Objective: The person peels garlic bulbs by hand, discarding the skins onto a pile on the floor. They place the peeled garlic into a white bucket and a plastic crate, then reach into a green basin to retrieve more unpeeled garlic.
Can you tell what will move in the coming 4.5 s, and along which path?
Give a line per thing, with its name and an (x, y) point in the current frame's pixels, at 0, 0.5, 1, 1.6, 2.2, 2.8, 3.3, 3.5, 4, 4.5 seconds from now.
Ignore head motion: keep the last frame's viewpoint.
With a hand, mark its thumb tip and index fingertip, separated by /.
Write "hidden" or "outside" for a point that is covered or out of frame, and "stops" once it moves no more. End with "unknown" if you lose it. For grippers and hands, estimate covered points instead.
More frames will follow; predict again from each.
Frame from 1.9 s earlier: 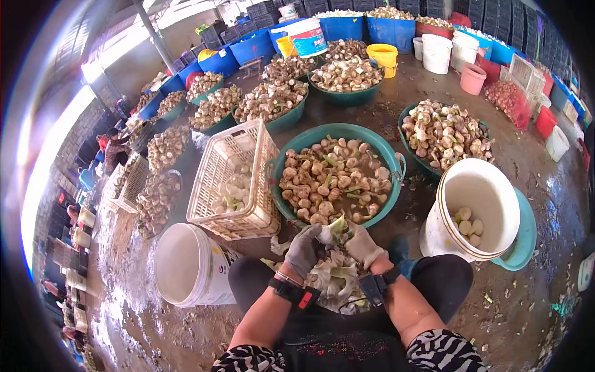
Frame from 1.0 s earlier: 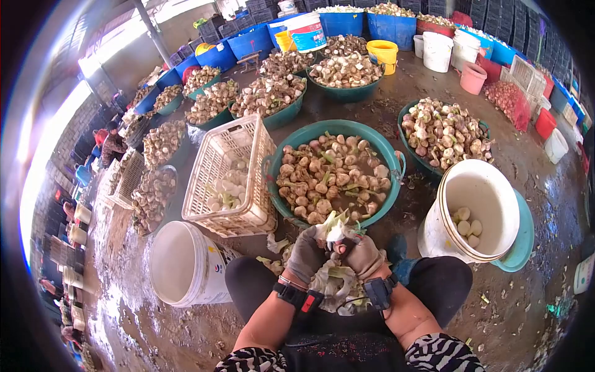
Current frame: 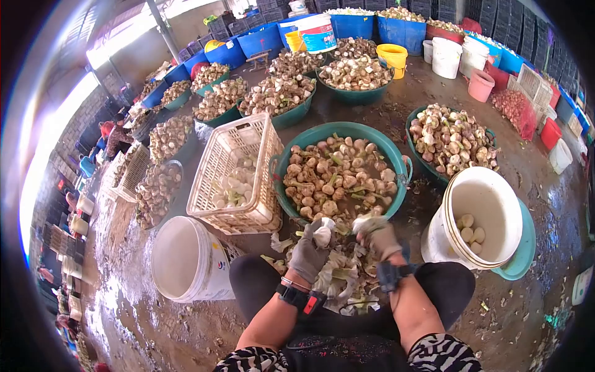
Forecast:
garlic bulb: hidden hidden hidden hidden hidden (335, 224) (325, 228) (333, 230) (343, 232) (346, 237)
left hand: (312, 222)/(323, 221) (318, 228)/(322, 219) (308, 226)/(325, 225) (307, 228)/(320, 228) (177, 227)/(172, 222) (320, 216)/(317, 215) (325, 227)/(324, 225) (326, 232)/(326, 223) (329, 241)/(323, 225) (347, 244)/(342, 232)
right hand: (364, 229)/(363, 228) (327, 241)/(334, 234) (342, 236)/(345, 225) (347, 233)/(344, 226) (336, 256)/(336, 249) (342, 226)/(342, 219) (331, 233)/(329, 225) (339, 236)/(335, 230) (356, 222)/(350, 223) (348, 234)/(344, 233)

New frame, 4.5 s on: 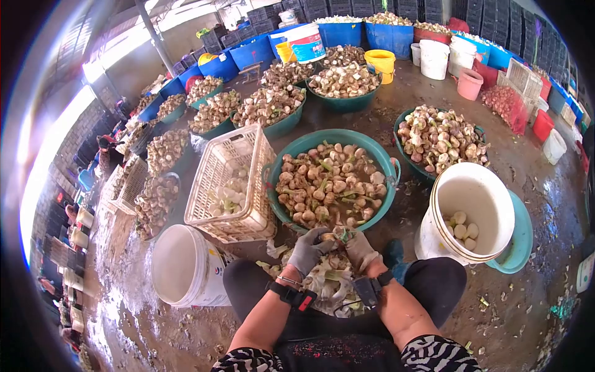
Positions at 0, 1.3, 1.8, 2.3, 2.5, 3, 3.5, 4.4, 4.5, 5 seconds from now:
garlic bulb: (333, 237) (321, 240) (255, 221) hidden hidden hidden hidden hidden hidden hidden
garlic bulb: hidden hidden hidden hidden (320, 218) (316, 233) (315, 234) (306, 222) (305, 221) hidden
left hand: (334, 243)/(329, 232) (314, 231)/(317, 229) (242, 214)/(251, 214) (261, 206)/(260, 201) (314, 222)/(307, 206) (322, 241)/(316, 220) (311, 234)/(318, 229) (294, 211)/(306, 210) (293, 210)/(304, 209) (265, 179)/(272, 179)
right hand: (335, 234)/(332, 234) (334, 245)/(330, 243) (325, 255)/(326, 249) (328, 219)/(331, 210) (334, 216)/(332, 210) (324, 225)/(324, 230) (329, 243)/(325, 235) (321, 271)/(320, 263) (320, 270)/(318, 262) (336, 217)/(341, 215)

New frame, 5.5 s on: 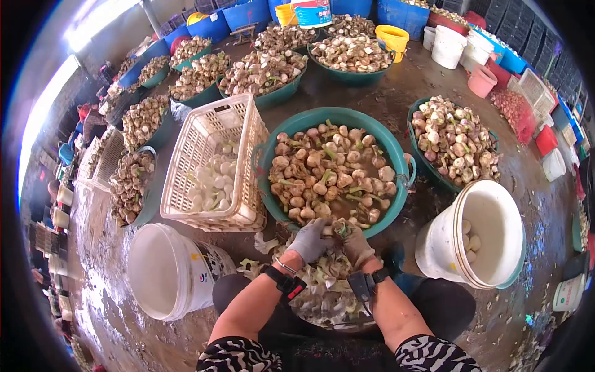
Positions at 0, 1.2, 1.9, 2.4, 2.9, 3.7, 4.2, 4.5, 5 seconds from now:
garlic bulb: (331, 231) (316, 255) (243, 184) hidden hidden hidden hidden hidden hidden
garlic bulb: hidden hidden hidden (314, 213) (321, 245) (333, 249) (311, 240) (297, 216) hidden
left hand: (333, 243)/(328, 223) (304, 246)/(315, 238) (226, 175)/(240, 174) (296, 204)/(298, 202) (332, 263)/(324, 234) (324, 252)/(317, 235) (292, 229)/(308, 224) (275, 202)/(292, 202) (289, 181)/(294, 179)
right hand: (336, 228)/(332, 222) (334, 269)/(334, 262) (297, 247)/(299, 234) (318, 222)/(323, 208) (329, 239)/(326, 238) (335, 260)/(328, 253) (325, 285)/(329, 274) (318, 241)/(319, 231) (335, 207)/(340, 200)

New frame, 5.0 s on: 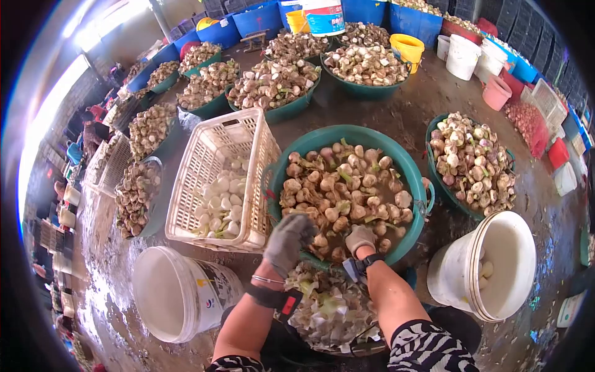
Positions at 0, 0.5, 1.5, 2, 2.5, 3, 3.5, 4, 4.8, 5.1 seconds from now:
garlic bulb: hidden (341, 270) (339, 289) (336, 288) (230, 205) hidden hidden hidden hidden hidden
left hand: (302, 218)/(307, 214) (350, 287)/(340, 259) (334, 276)/(331, 274) (324, 278)/(337, 267) (231, 211)/(246, 207) (311, 245)/(315, 241) (318, 261)/(321, 261) (349, 282)/(335, 261) (344, 307)/(342, 293) (347, 300)/(344, 293)
right hand: (349, 236)/(354, 228) (347, 269)/(345, 260) (349, 301)/(347, 291) (340, 307)/(341, 294) (362, 240)/(367, 235) (371, 245)/(371, 234) (370, 246)/(374, 237) (385, 251)/(384, 254) (352, 300)/(348, 289) (344, 306)/(345, 297)

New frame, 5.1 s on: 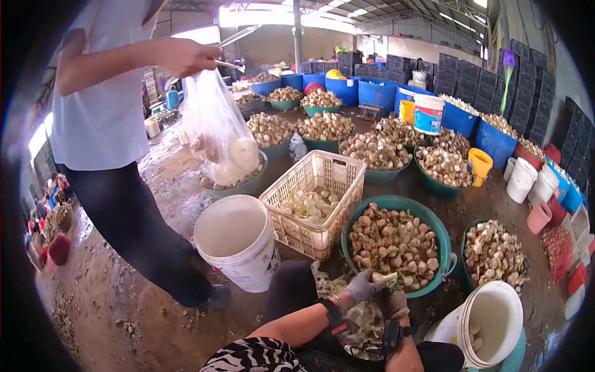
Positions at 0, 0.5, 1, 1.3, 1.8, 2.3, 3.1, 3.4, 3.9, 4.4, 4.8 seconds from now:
garlic bulb: (378, 280) (378, 278) (365, 264) (358, 249) hidden hidden hidden hidden hidden hidden hidden
garlic bulb: hidden hidden hidden hidden hidden (388, 263) (375, 279) (370, 276) (371, 270) (369, 271) (369, 254)
left hand: (384, 277)/(381, 278) (384, 280)/(384, 275) (359, 252)/(368, 254) (350, 233)/(360, 239) (373, 231)/(374, 231) (387, 262)/(384, 251) (375, 287)/(377, 269) (377, 266)/(376, 272) (369, 257)/(369, 268) (370, 265)/(372, 262) (361, 238)/(371, 243)
right hand: (377, 287)/(378, 284) (369, 294)/(375, 280) (365, 302)/(365, 298) (372, 297)/(372, 291) (399, 273)/(404, 271) unknown

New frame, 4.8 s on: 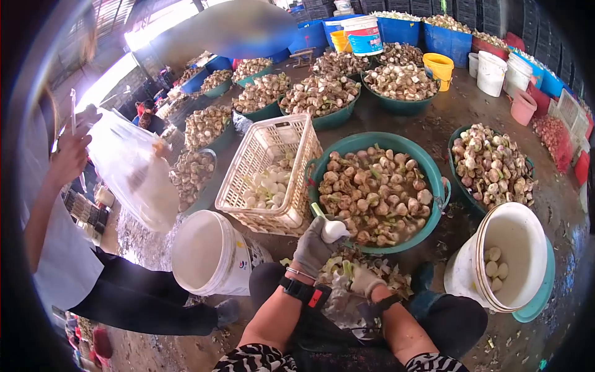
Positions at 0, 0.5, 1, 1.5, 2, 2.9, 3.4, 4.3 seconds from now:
garlic bulb: (334, 231) (333, 241) (330, 233) (279, 155) hidden hidden hidden hidden
left hand: (316, 216)/(332, 216) (321, 221)/(332, 222) (320, 221)/(326, 220) (275, 171)/(287, 170) (347, 193)/(349, 194) (357, 255)/(353, 234) (358, 254)/(357, 245) (345, 232)/(356, 244)
right hand: (353, 278)/(352, 268) (343, 257)/(338, 249) (337, 259)/(334, 260) (364, 226)/(363, 218) (396, 217)/(398, 206) (360, 253)/(360, 240) (355, 261)/(356, 250) (358, 249)/(357, 249)

